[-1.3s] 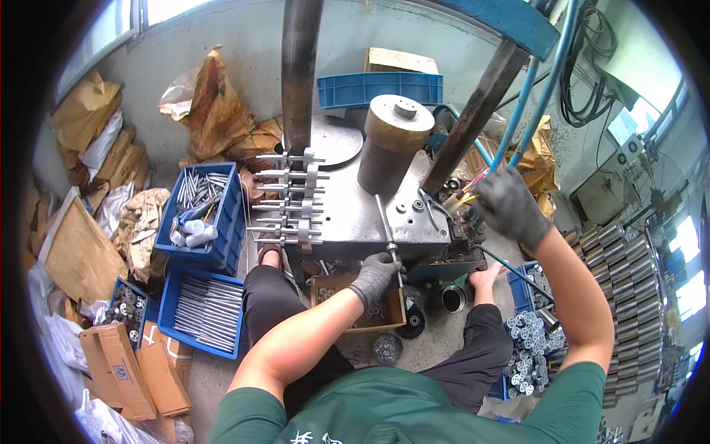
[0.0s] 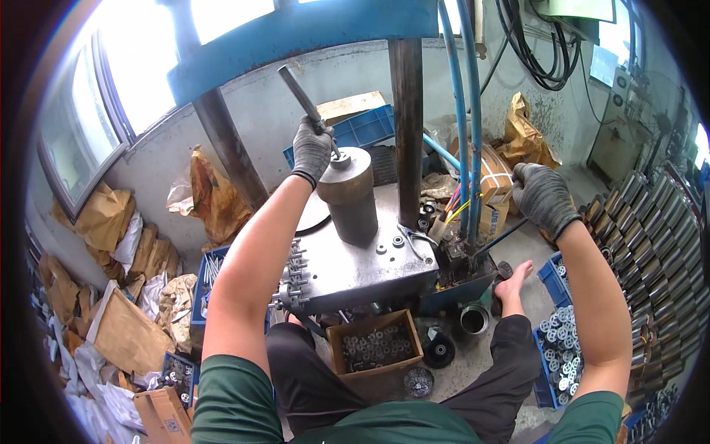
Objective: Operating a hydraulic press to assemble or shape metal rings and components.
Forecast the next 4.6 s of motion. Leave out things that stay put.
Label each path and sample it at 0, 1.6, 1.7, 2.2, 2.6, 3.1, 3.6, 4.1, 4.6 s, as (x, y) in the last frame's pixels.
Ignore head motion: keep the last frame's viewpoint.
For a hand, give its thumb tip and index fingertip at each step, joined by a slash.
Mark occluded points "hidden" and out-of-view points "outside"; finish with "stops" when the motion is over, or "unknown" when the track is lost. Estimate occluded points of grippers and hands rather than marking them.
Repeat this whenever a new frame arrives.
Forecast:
blue press lever with ball knob: (503, 235) (503, 299) (503, 300) (501, 299) (503, 299) (510, 239) (506, 300) (506, 300) (505, 290)
steel sleeve tube: (298, 92) (331, 86) (331, 87) (330, 95) (331, 100) (337, 100) (331, 102) (331, 107) (333, 110)
left hand: (329, 129)/(322, 121) (342, 132)/(342, 132) (341, 132)/(341, 132) (341, 134)/(341, 133) (343, 134)/(344, 135) (341, 128)/(336, 128) (324, 123)/(334, 129) (331, 127)/(337, 130) (331, 131)/(339, 132)
right hand: (512, 181)/(519, 178) (514, 352)/(525, 352) (514, 352)/(525, 352) (516, 349)/(526, 349) (520, 348)/(528, 347) (536, 179)/(527, 156) (519, 353)/(522, 348) (517, 351)/(526, 350) (530, 336)/(524, 327)

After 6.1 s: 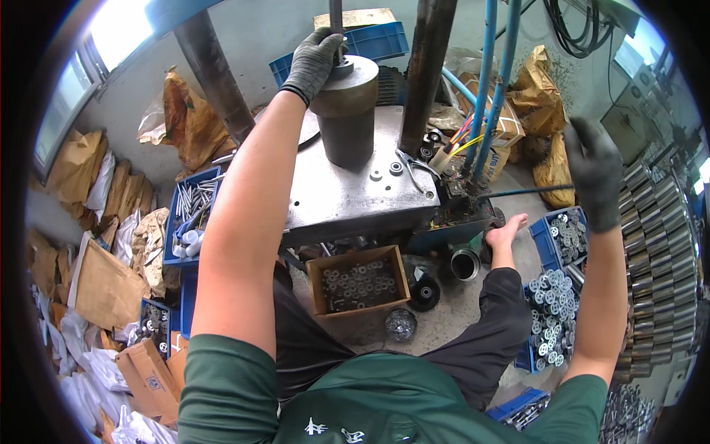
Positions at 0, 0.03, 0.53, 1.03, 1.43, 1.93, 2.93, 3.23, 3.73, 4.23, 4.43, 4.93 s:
blue press lever with ball knob: (532, 190) (532, 186) (535, 173) (537, 179) (544, 199) (532, 240) stops
steel sleeve tube: (336, 18) (335, 17) (335, 12) (357, 172) (355, 189) stops
steel shaft: (338, 52) (338, 51) (337, 57) (369, 241) (366, 238) (328, 247) (248, 213) (253, 233) stops
round metal rotor core: (342, 69) (342, 69) (341, 66) (375, 250) (370, 244) (335, 262) (279, 238) (263, 230) stops
small ball bearing: (376, 174) (376, 174) (376, 174) (376, 174) (376, 174) (376, 174) (376, 174) (376, 174) (376, 174) (376, 174) (376, 174) (416, 195)
left hand: (340, 36)/(341, 33) (340, 36)/(340, 33) (343, 49)/(342, 43) (363, 201)/(376, 218) (362, 209)/(371, 218) (337, 248)/(342, 246) (243, 201)/(245, 195) (305, 205)/(305, 193) (337, 216)/(337, 202) (338, 223)/(338, 208) (343, 232)/(341, 216) (355, 230)/(354, 218)
right hand: (571, 128)/(573, 121) (566, 118)/(570, 111) (553, 94)/(558, 92) (559, 109)/(559, 104) (573, 141)/(572, 132) (452, 295)/(450, 289) (470, 309)/(466, 300) (505, 304)/(503, 290) (465, 294)/(461, 283) (433, 224)/(428, 211) (419, 189)/(407, 174) (389, 188)/(397, 177)

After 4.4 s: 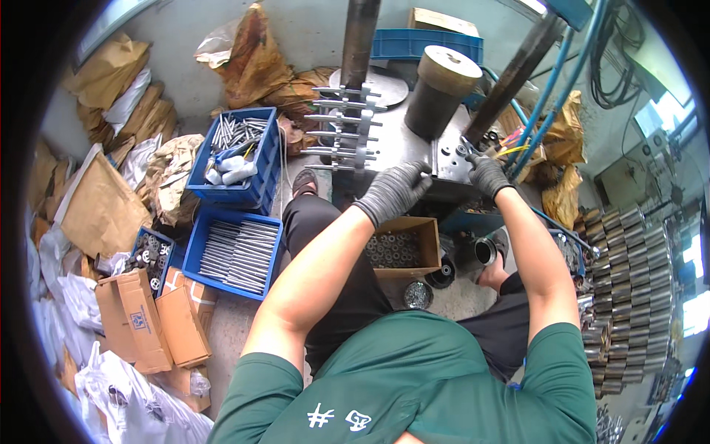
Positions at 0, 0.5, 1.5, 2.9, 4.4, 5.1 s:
steel shaft: hidden hidden hidden (329, 148) (482, 190) (482, 187)
small ball bearing: (446, 150) (477, 174) (537, 229) (495, 178) (493, 171) (498, 165)
left hand: (428, 183)/(427, 170) (440, 184)/(438, 174) (234, 269)/(237, 259) (323, 139)/(318, 130) (476, 213)/(475, 207) (476, 209)/(476, 203)
right hand: (475, 172)/(466, 158) (445, 167)/(452, 160) (538, 233)/(537, 221) (495, 184)/(495, 172) (499, 171)/(489, 169) (498, 163)/(488, 167)

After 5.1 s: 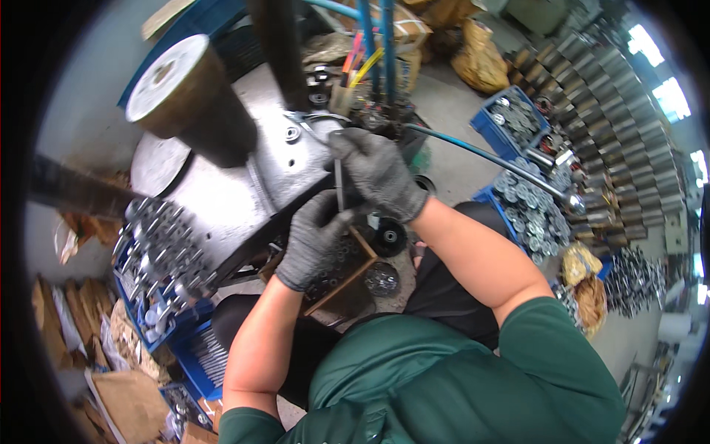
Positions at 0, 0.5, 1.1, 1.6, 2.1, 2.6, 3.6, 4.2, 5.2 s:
steel shaft: (338, 181) (347, 181) (320, 183) hidden hidden hidden hidden hidden (317, 234)
small ball bearing: (336, 137) (344, 150) hidden hidden hidden hidden hidden hidden (310, 227)
round metal rotor core: hidden hidden hidden hidden hidden hidden hidden (402, 207) (324, 170)
left hand: (352, 213)/(350, 197) (355, 213)/(350, 195) (327, 197)/(317, 181) (251, 170)/(243, 164) (241, 174)/(233, 167) (232, 176)/(225, 169) (237, 178)/(232, 172) (373, 239)/(372, 226) (344, 251)/(339, 241)
right hand: (331, 139)/(330, 144) (350, 138)/(331, 139) (318, 161)/(306, 158) (493, 187)/(491, 183) (528, 200)/(530, 195) (504, 189)/(501, 185) (506, 193)/(514, 191) (410, 229)/(392, 189) (321, 190)/(325, 141)

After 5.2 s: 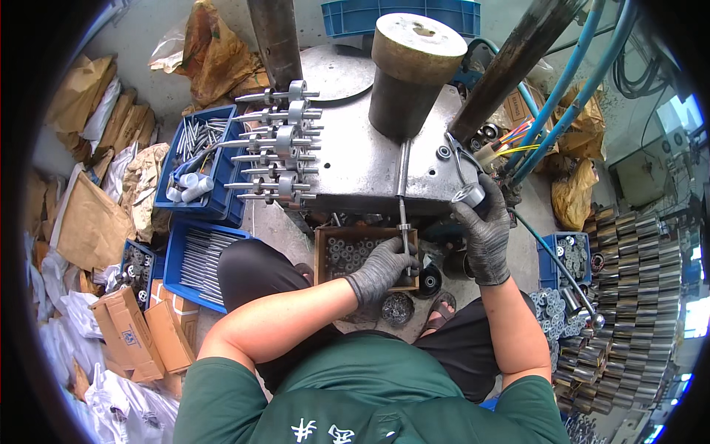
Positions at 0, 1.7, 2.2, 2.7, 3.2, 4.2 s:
blue press lever with ball knob: (555, 261) (555, 261) (560, 258) (558, 211) (555, 238) (531, 272)
steel sleeve tube: (403, 168) (419, 166) (395, 66) outside outside outside
steel shaft: (405, 235) (426, 217) (434, 134) (408, 2) outside (423, 3)
small ball bearing: (404, 226) (424, 198) (419, 101) outside outside outside
round metal rotor core: (470, 195) (428, 31) stops
left hand: (416, 263)/(416, 253) (433, 224)/(432, 209) (442, 144)/(429, 93) outside outside (434, 3)/(425, 3)
right hand: (456, 207)/(477, 178) (554, 171)/(552, 161) (588, 285)/(593, 269) (607, 181)/(612, 170) (592, 258)/(591, 250) (526, 339)/(535, 341)

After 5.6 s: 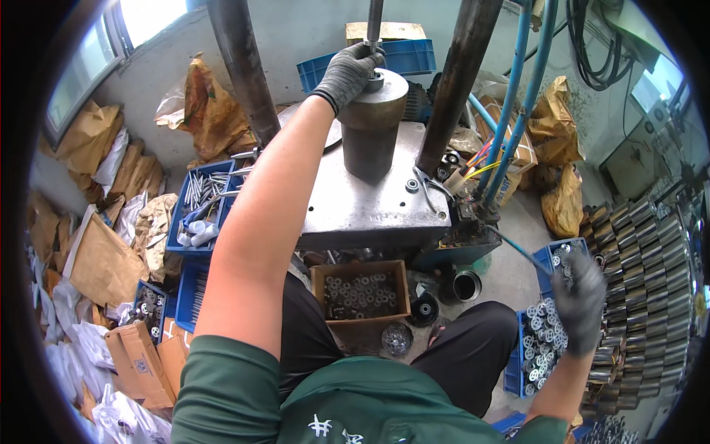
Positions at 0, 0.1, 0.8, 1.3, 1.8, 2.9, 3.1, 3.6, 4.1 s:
blue press lever with ball knob: (530, 258) (542, 236) (516, 282) (517, 272) (518, 270) (521, 273) (520, 268) (543, 207) (545, 211)
steel sleeve tube: (375, 20) (382, 20) (380, 23) (378, 26) (378, 27) (379, 26) (379, 26) (379, 24) (413, 73)
steel shaft: (373, 59) (379, 59) (378, 55) (376, 62) (376, 65) (377, 64) (377, 65) (378, 66) (379, 87)
left hand: (383, 55)/(383, 54) (387, 56)/(387, 55) (388, 57)/(382, 54) (388, 53)/(382, 58) (380, 47)/(377, 49) (380, 50)/(378, 51) (379, 49)/(379, 49) (379, 47)/(381, 46) (397, 89)/(395, 71)
right hand: (563, 270)/(568, 258) (589, 210)/(591, 196) (518, 347)/(525, 344) (528, 332)/(529, 322) (532, 329)/(533, 316) (534, 330)/(531, 318) (542, 317)/(539, 304) (574, 133)/(579, 132) (557, 134)/(581, 124)

